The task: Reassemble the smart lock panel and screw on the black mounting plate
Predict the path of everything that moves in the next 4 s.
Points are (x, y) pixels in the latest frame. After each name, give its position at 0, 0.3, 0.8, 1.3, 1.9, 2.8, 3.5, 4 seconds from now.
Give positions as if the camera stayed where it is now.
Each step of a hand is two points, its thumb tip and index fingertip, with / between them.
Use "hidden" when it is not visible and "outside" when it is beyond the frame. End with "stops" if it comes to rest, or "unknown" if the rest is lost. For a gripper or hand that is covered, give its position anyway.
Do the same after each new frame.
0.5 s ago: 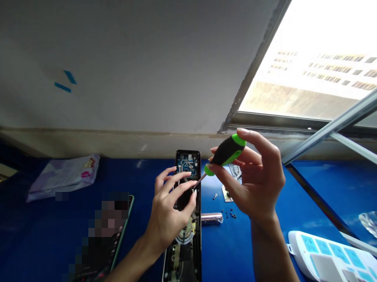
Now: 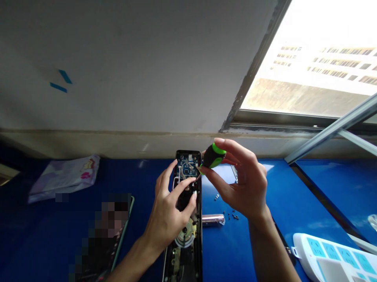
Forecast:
green and black screwdriver: (211, 158) (209, 160) (205, 167) (203, 170) (232, 172) (231, 169) (206, 171) (206, 175)
small silver screw: hidden hidden hidden hidden (194, 188) (193, 195) hidden hidden
left hand: (191, 191)/(194, 179) (191, 191)/(194, 179) (189, 191)/(192, 178) (189, 193)/(194, 178) (194, 187)/(196, 186) (196, 190)/(197, 181) (194, 190)/(196, 179) (187, 194)/(184, 171)
right hand: (205, 170)/(217, 139) (203, 171)/(212, 142) (199, 172)/(199, 151) (197, 177)/(194, 155) (216, 179)/(255, 148) (211, 175)/(244, 143) (195, 173)/(198, 155) (201, 177)/(199, 159)

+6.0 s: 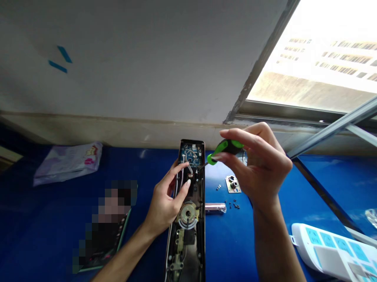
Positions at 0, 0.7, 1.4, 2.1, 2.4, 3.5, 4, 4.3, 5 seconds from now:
green and black screwdriver: (219, 153) (218, 152) (214, 152) (212, 159) (215, 155) (242, 163) (231, 162) (234, 161) (244, 153)
small silver screw: hidden hidden hidden hidden hidden hidden hidden (229, 188) (200, 197)
left hand: (190, 181)/(188, 165) (189, 182)/(188, 165) (189, 182)/(188, 165) (189, 184)/(189, 167) (188, 183)/(187, 167) (217, 189)/(220, 191) (219, 192)/(218, 195) (220, 192)/(220, 193) (199, 193)/(202, 186)
right hand: (218, 150)/(221, 129) (221, 151)/(222, 132) (220, 152)/(215, 129) (209, 162)/(203, 143) (212, 160)/(206, 140) (235, 167)/(235, 156) (226, 165)/(224, 154) (229, 164)/(227, 153) (236, 147)/(251, 124)

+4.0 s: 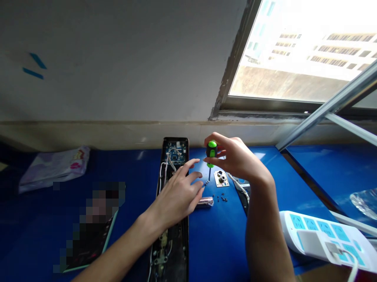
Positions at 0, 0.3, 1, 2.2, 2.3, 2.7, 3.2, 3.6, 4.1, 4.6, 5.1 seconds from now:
green and black screwdriver: (211, 157) (213, 155) (206, 144) (193, 144) (195, 144) (196, 145) (193, 144) (181, 142) (166, 145) (148, 158) (143, 159)
small silver screw: hidden (209, 181) (166, 188) (168, 184) (168, 183) (166, 183) (165, 181) (164, 181) (131, 173) hidden hidden
left hand: (203, 186)/(203, 190) (203, 186)/(204, 187) (180, 188)/(182, 181) (166, 187)/(167, 181) (165, 187)/(166, 181) (165, 187)/(165, 182) (163, 185)/(164, 181) (163, 186)/(165, 180) (160, 187)/(162, 167) (159, 186)/(165, 172) (160, 186)/(165, 170)
right hand: (206, 160)/(205, 150) (209, 158)/(206, 148) (200, 140)/(210, 116) (189, 138)/(200, 117) (189, 137)/(203, 118) (186, 137)/(207, 123) (186, 141)/(202, 119) (173, 149)/(192, 109) (170, 157)/(168, 112) (158, 168)/(134, 132) (150, 169)/(126, 132)

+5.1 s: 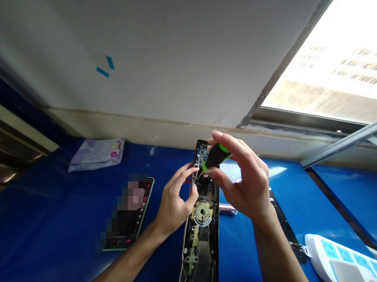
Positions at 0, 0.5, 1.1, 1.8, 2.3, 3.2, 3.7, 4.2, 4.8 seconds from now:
green and black screwdriver: (213, 158) (217, 163) (216, 165) (219, 162) (219, 161) (217, 160) (219, 163) (218, 162) (213, 166)
right hand: (209, 168)/(212, 134) (228, 162)/(216, 140) (218, 159)/(219, 145) (217, 158)/(222, 141) (221, 156)/(219, 138) (228, 159)/(218, 134) (222, 158)/(221, 142) (222, 159)/(218, 140) (218, 169)/(211, 147)

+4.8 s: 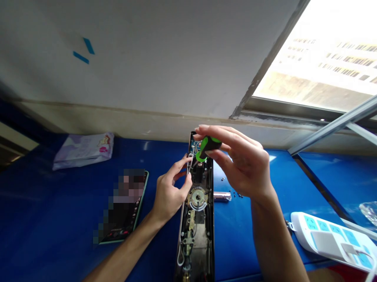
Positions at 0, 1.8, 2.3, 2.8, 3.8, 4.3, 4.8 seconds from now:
green and black screwdriver: (206, 150) hidden hidden hidden (220, 192) (247, 180) (259, 177)
left hand: (190, 174)/(192, 159) (190, 175)/(190, 160) (191, 175)/(191, 160) (190, 174)/(191, 160) (183, 165)/(183, 153) (203, 168)/(211, 162) (217, 184)/(220, 187)

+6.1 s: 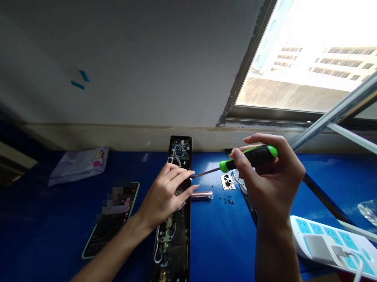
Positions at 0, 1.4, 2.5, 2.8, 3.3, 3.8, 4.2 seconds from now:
green and black screwdriver: (243, 161) (206, 158) (192, 144) (188, 146) (186, 145) (171, 155) (166, 158)
small silver screw: (191, 178) (181, 182) (176, 179) (175, 179) (166, 181) (163, 177) hidden
left hand: (196, 185)/(196, 173) (174, 187)/(178, 179) (168, 184)/(171, 175) (167, 184)/(171, 175) (172, 187)/(170, 171) (170, 188)/(172, 173) (169, 188)/(173, 176)
right hand: (233, 152)/(244, 144) (198, 152)/(205, 145) (185, 150)/(205, 119) (180, 149)/(201, 120) (180, 150)/(197, 123) (173, 167)/(172, 137) (168, 171)/(162, 145)

